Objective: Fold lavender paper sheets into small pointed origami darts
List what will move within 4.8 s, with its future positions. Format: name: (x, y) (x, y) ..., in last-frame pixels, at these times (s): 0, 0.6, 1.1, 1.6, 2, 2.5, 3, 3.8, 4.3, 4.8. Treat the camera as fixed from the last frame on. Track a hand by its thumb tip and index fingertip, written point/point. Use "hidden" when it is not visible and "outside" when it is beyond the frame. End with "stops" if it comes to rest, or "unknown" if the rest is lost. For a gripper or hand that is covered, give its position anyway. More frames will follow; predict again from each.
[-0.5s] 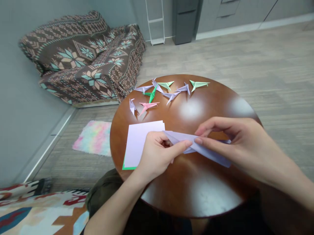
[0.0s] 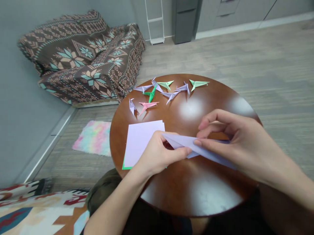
creased lavender paper sheet: (195, 147) (193, 147) (194, 152) (195, 155) (198, 156) (200, 151) (195, 150) (186, 141) (181, 136) (182, 138)
left hand: (195, 151)/(186, 154) (189, 152)/(187, 152) (186, 152)/(185, 148) (178, 149)/(177, 148) (173, 145)/(170, 146) (164, 134)/(164, 133) (190, 151)/(184, 146) (179, 132)/(178, 132) (176, 130)/(174, 127) (178, 137)/(172, 127)
right hand: (195, 144)/(202, 135) (195, 146)/(199, 134) (196, 149)/(201, 136) (198, 153)/(203, 144) (199, 152)/(208, 145) (203, 148)/(215, 139) (201, 149)/(208, 141) (197, 137)/(196, 144) (190, 140)/(193, 142) (190, 138)/(193, 142)

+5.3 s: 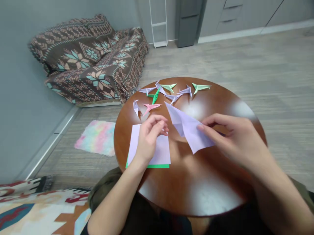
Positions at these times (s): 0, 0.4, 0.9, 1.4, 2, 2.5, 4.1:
creased lavender paper sheet: (190, 129) (182, 132) (179, 133) (177, 132) (183, 139) (176, 129) (199, 126)
left hand: (167, 123)/(169, 123) (181, 135)/(181, 128) (173, 133)/(169, 132) (167, 129)/(165, 126) (171, 131)/(168, 127) (163, 124)/(161, 124) (193, 120)/(189, 117)
right hand: (199, 127)/(201, 133) (196, 126)/(198, 112) (196, 128)/(200, 129) (192, 140)/(191, 117) (194, 127)/(200, 129) (191, 142)/(192, 115) (219, 137)/(207, 117)

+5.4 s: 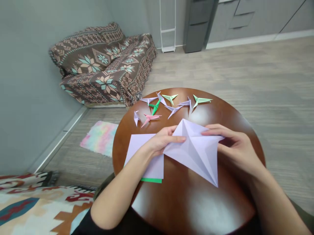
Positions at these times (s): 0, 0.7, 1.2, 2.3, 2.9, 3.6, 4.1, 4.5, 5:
creased lavender paper sheet: (195, 147) (191, 143) (197, 136) (196, 140) (201, 134) (201, 140) (196, 134) (199, 150) (195, 152)
left hand: (188, 141)/(190, 132) (188, 147)/(182, 126) (184, 134)/(180, 123) (188, 141)/(188, 140) (189, 137)/(187, 137) (187, 140)/(189, 136) (181, 132)/(183, 128) (175, 125)/(188, 131) (194, 139)/(185, 147)
right hand: (207, 144)/(204, 136) (209, 146)/(202, 138) (210, 136)/(209, 132) (203, 142)/(207, 142) (214, 133)/(216, 130) (212, 133)/(219, 139) (208, 136)/(205, 130) (204, 139)/(206, 140) (200, 142)/(203, 143)

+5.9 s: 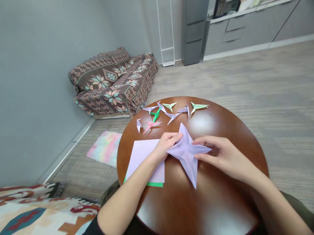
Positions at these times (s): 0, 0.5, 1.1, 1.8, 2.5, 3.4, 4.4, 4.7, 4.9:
creased lavender paper sheet: (187, 151) (192, 163) (193, 164) (192, 165) (194, 155) (190, 153) (194, 150) (189, 139) (192, 145)
left hand: (185, 134)/(184, 144) (195, 143)/(196, 147) (187, 147)/(184, 146) (193, 151)/(189, 149) (192, 143)/(189, 134) (195, 147)/(193, 140) (190, 146)/(195, 143) (183, 132)/(187, 132) (188, 136)/(198, 140)
right hand: (193, 156)/(191, 148) (191, 153)/(194, 153) (198, 155)/(195, 151) (192, 149)/(196, 148) (213, 135)/(209, 136) (194, 150)/(191, 144) (200, 136)/(204, 137) (196, 145)/(203, 137) (194, 143)/(200, 134)

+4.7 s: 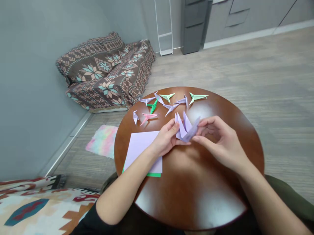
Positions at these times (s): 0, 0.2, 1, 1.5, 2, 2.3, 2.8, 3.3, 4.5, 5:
creased lavender paper sheet: (186, 131) (190, 136) (189, 143) (185, 130) (191, 143) (192, 145) (181, 132) (184, 135) (187, 129) (192, 133)
left hand: (181, 123)/(185, 123) (185, 127)/(195, 131) (202, 153)/(201, 154) (185, 124)/(187, 133) (193, 135)/(189, 139) (193, 138)/(189, 139) (176, 123)/(174, 127) (184, 126)/(185, 133) (185, 126)/(180, 128) (197, 137)/(190, 139)
right hand: (194, 136)/(201, 128) (192, 134)/(198, 125) (191, 135)/(196, 141) (194, 131)/(197, 136) (193, 137)/(192, 140) (194, 139)/(193, 142) (201, 137)/(200, 139) (193, 136)/(192, 139) (206, 124)/(206, 128) (190, 138)/(192, 143)

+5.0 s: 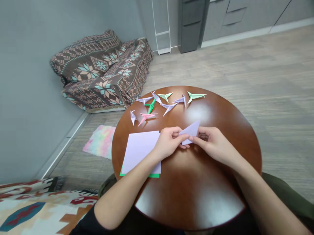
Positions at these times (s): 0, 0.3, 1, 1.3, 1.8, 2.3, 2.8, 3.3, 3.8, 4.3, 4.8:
creased lavender paper sheet: (190, 133) (191, 136) (191, 128) (190, 126) (189, 131) (190, 130) (186, 124) (190, 125) stops
left hand: (195, 137)/(188, 139) (197, 140)/(188, 143) (191, 134)/(184, 125) (188, 130)/(181, 123) (191, 136)/(189, 133) (192, 135)/(191, 133) (185, 127)/(178, 123) (196, 137)/(185, 129) (189, 134)/(183, 127) (193, 133)/(187, 133) (186, 127)/(188, 124)
right hand: (188, 138)/(191, 143) (193, 131)/(197, 140) (196, 124)/(199, 138) (195, 125)/(197, 137) (190, 138)/(191, 140) (191, 136)/(192, 140) (191, 131)/(196, 128) (189, 135)/(197, 132) (192, 133)/(194, 138) (189, 136)/(196, 137) (193, 132)/(194, 125)

